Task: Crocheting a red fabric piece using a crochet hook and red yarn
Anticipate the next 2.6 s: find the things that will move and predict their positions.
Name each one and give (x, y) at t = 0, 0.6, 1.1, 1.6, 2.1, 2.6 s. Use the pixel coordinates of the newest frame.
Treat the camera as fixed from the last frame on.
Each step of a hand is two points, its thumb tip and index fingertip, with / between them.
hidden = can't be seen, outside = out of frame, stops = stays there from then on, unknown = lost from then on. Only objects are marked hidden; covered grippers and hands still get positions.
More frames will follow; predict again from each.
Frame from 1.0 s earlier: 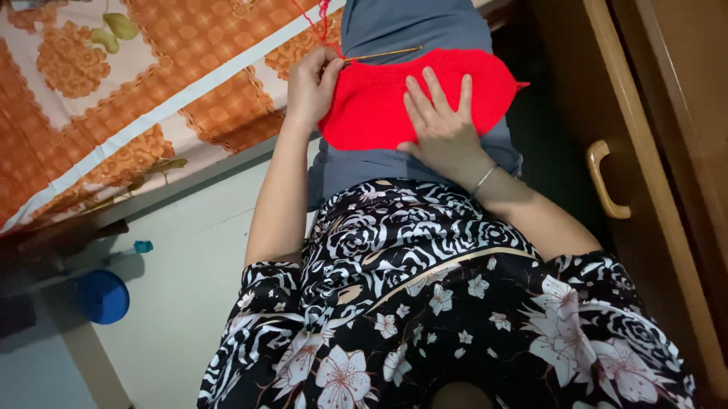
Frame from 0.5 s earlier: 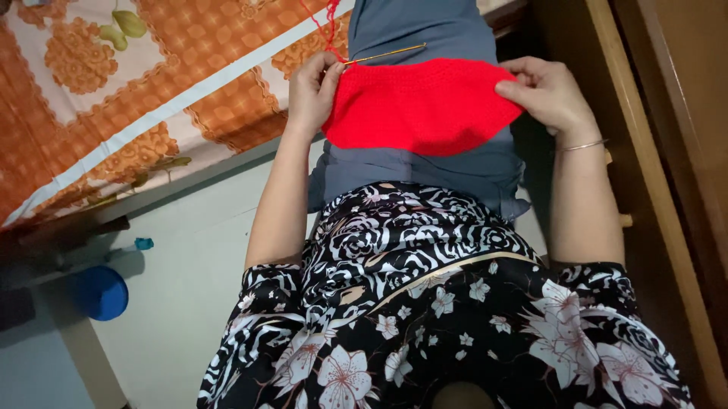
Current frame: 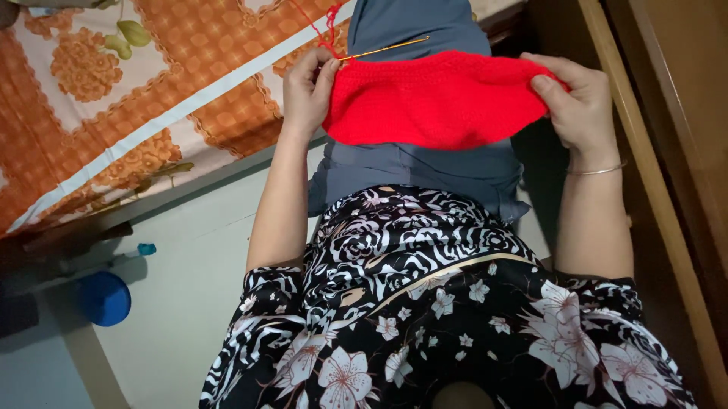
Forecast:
red crocheted fabric piece: (438, 100) (410, 103) (396, 151) (404, 175) (401, 169) (393, 174)
gold crochet hook: (386, 48) (389, 50) (454, 125) (465, 142) (473, 118) (468, 107)
red yarn strand: (331, 27) (323, 25) (318, 46) (301, 69) stops
left hand: (334, 63)/(335, 65) (337, 63)/(337, 69) (382, 117)/(380, 120) (378, 130)/(393, 88) (383, 146)/(377, 66) (384, 138)/(380, 70)
right hand: (537, 83)/(530, 60) (482, 89)/(486, 63) (413, 128)/(404, 114) (422, 142)/(432, 134) (441, 113)/(448, 117) (442, 104)/(446, 110)

